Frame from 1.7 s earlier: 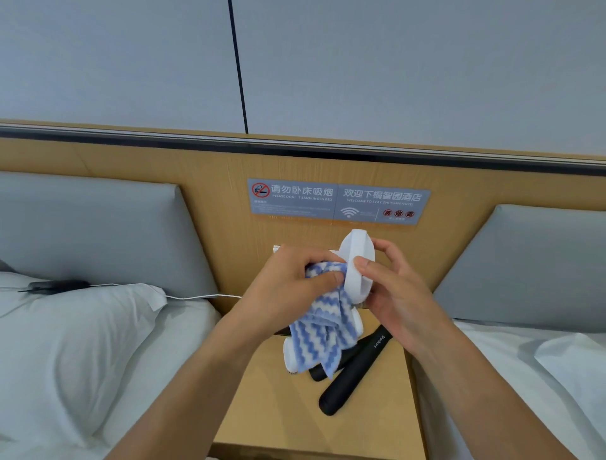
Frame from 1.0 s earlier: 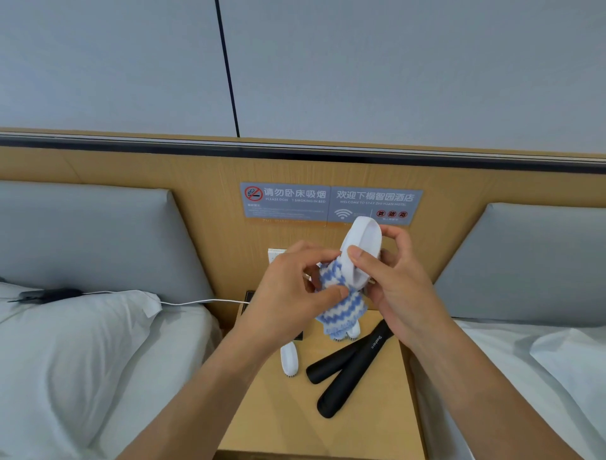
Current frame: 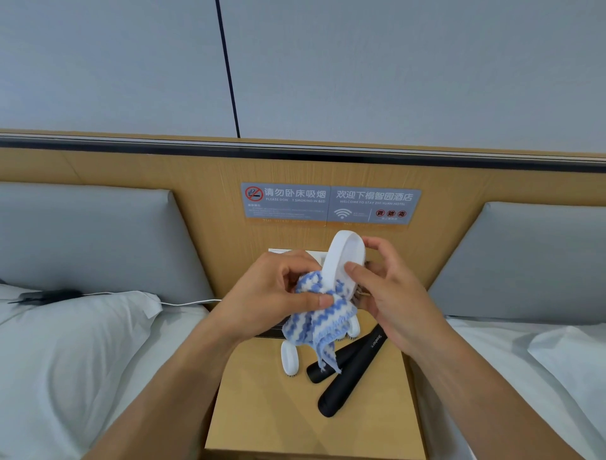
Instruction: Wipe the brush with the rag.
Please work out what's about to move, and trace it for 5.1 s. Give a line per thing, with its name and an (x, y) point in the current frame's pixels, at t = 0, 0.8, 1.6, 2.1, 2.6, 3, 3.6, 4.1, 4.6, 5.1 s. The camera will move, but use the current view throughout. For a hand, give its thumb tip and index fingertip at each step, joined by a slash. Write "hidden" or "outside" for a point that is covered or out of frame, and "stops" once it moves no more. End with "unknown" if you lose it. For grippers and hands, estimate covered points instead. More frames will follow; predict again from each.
blue and white striped rag: (320, 315) (314, 314) (314, 310) (315, 321) (288, 312) (294, 332) (235, 346) (234, 372) (239, 375) (254, 371)
white oval brush: (344, 266) (330, 268) (337, 265) (335, 270) (321, 274) (324, 286) (304, 360) (261, 355) (264, 356) (265, 358)
left hand: (329, 298)/(328, 285) (316, 287)/(325, 276) (334, 283)/(333, 281) (338, 311)/(329, 293) (303, 266)/(309, 281) (316, 324)/(315, 303) (235, 330)/(234, 326) (233, 355)/(235, 350) (238, 357)/(240, 356) (245, 353)/(247, 358)
right hand: (346, 264)/(347, 243) (335, 268)/(321, 226) (338, 276)/(343, 226) (340, 271)/(335, 251) (326, 285)/(325, 242) (328, 286)/(325, 266) (307, 358)/(314, 355) (262, 351)/(274, 342) (276, 350)/(278, 342) (335, 324)/(345, 314)

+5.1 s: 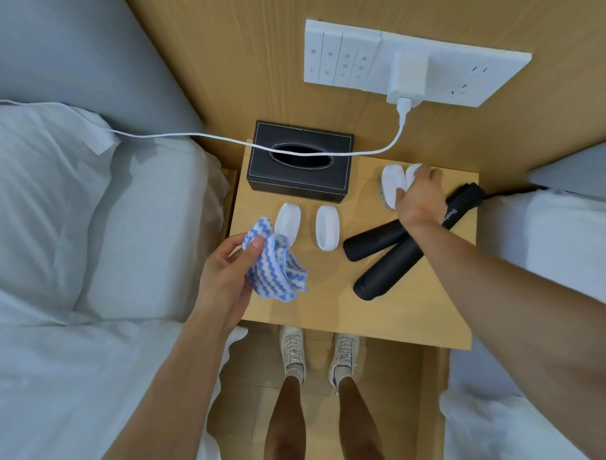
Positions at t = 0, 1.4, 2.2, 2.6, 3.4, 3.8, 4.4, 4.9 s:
white oval brush: (414, 177) outside outside hidden outside hidden hidden outside

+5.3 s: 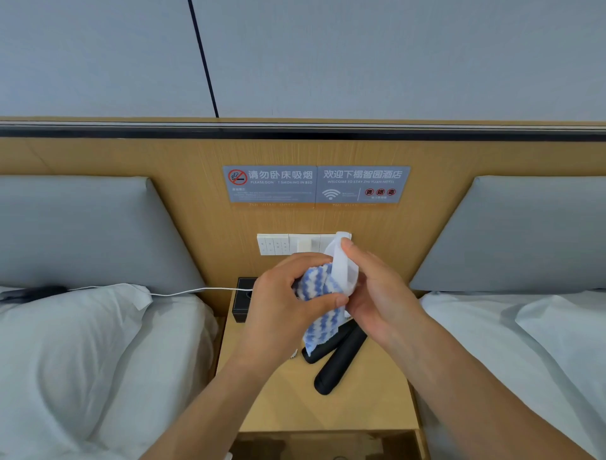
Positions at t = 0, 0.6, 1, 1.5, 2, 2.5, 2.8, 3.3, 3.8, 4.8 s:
blue and white striped rag: (321, 305) (300, 312) (291, 308) (294, 321) (282, 312) (300, 328) (296, 327) (234, 387) (231, 409) (239, 404)
white oval brush: (259, 345) (259, 345) (259, 345) (259, 345) (259, 345) (259, 345) (259, 345) (259, 345) (259, 345) (270, 337)
white oval brush: (343, 265) (333, 270) (324, 279) (323, 289) (324, 312) (321, 296) (306, 306) (273, 365) (251, 384) (253, 380)
left hand: (344, 298)/(337, 263) (323, 287)/(314, 282) (320, 268)/(310, 272) (325, 291)/(311, 287) (319, 266)/(291, 285) (330, 323)/(315, 304) (312, 342)/(305, 312) (245, 372)/(235, 359) (238, 400)/(231, 387) (249, 395)/(239, 383)
right hand: (338, 242)/(326, 253) (338, 269)/(333, 246) (327, 280)/(317, 250) (334, 283)/(319, 245) (329, 297)/(310, 258) (331, 294)/(321, 271) (318, 305)/(307, 301) (289, 369)/(290, 367) (265, 392)/(269, 389) (266, 338)/(276, 338)

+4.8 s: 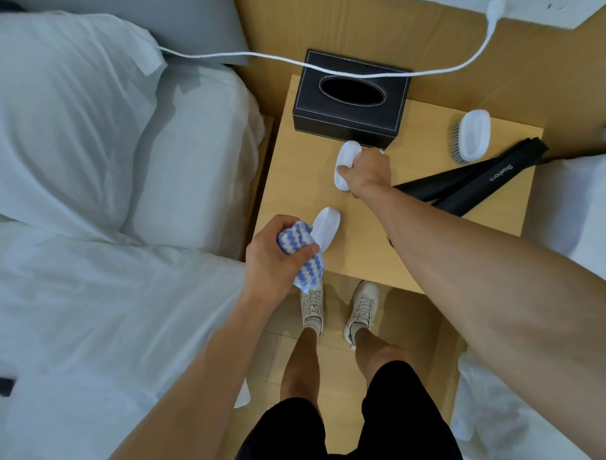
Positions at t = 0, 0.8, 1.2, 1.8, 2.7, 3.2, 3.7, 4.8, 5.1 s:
blue and white striped rag: (302, 254) (317, 249) (335, 248) (368, 220) hidden hidden hidden hidden hidden
white oval brush: (325, 229) (344, 224) stops
left hand: (316, 245)/(304, 228) (330, 240)/(321, 223) (348, 240)/(336, 223) (370, 213)/(375, 187) unknown
right hand: (339, 164)/(352, 166) (337, 219)/(348, 225) (465, 153)/(486, 144) (472, 132)/(470, 141) unknown

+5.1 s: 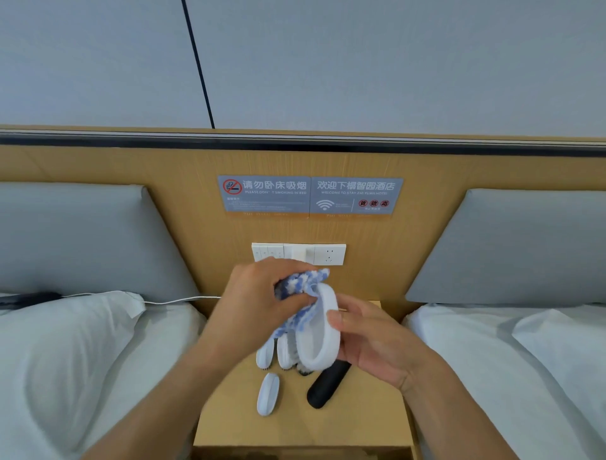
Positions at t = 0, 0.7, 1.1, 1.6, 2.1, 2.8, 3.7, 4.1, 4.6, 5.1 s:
blue and white striped rag: (299, 297) (319, 324) (312, 329) (287, 332) (286, 331) (287, 320) (269, 367) (222, 387) (234, 434) (209, 421)
white oval brush: (268, 394) (268, 394) (268, 394) (268, 394) (268, 394) (268, 394) (268, 394) (268, 394) (259, 374) (248, 391)
white oval brush: (318, 327) (336, 303) (323, 291) (311, 293) (310, 292) (314, 306) (301, 338) (289, 356) (262, 380) (277, 385)
left hand: (310, 296)/(317, 273) (322, 316)/(342, 302) (323, 323)/(326, 305) (300, 315)/(300, 307) (300, 305)/(295, 299) (295, 274)/(286, 288) (291, 362)/(283, 325) (232, 364)/(235, 350) (262, 379)/(248, 391) (243, 386)/(233, 382)
right hand: (318, 315)/(295, 300) (332, 282)/(316, 278) (324, 273)/(314, 286) (312, 297)/(300, 294) (316, 301)/(313, 271) (307, 314)/(310, 270) (304, 337)/(299, 323) (293, 355)/(295, 344) (262, 382)/(271, 372) (276, 387)/(277, 383)

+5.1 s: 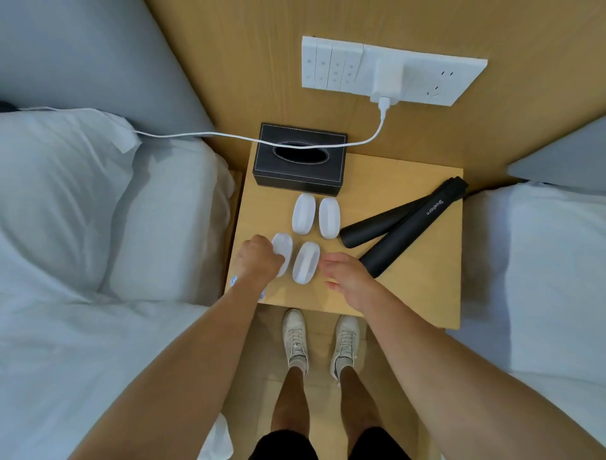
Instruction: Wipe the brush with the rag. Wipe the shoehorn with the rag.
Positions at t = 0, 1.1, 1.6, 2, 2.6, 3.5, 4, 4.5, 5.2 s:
blue and white striped rag: (241, 286) (297, 231) (330, 219) (388, 182) hidden hidden hidden hidden hidden
white oval brush: (281, 254) (305, 258) stops
long black shoehorn: (410, 230) (409, 229) (436, 223) (563, 216) hidden hidden hidden hidden hidden
left hand: (279, 255)/(265, 248) (293, 223)/(287, 217) (315, 200)/(316, 194) (383, 190)/(374, 150) unknown
right hand: (320, 263)/(320, 257) (399, 241)/(408, 253) (418, 245)/(427, 245) (501, 255)/(522, 232) unknown

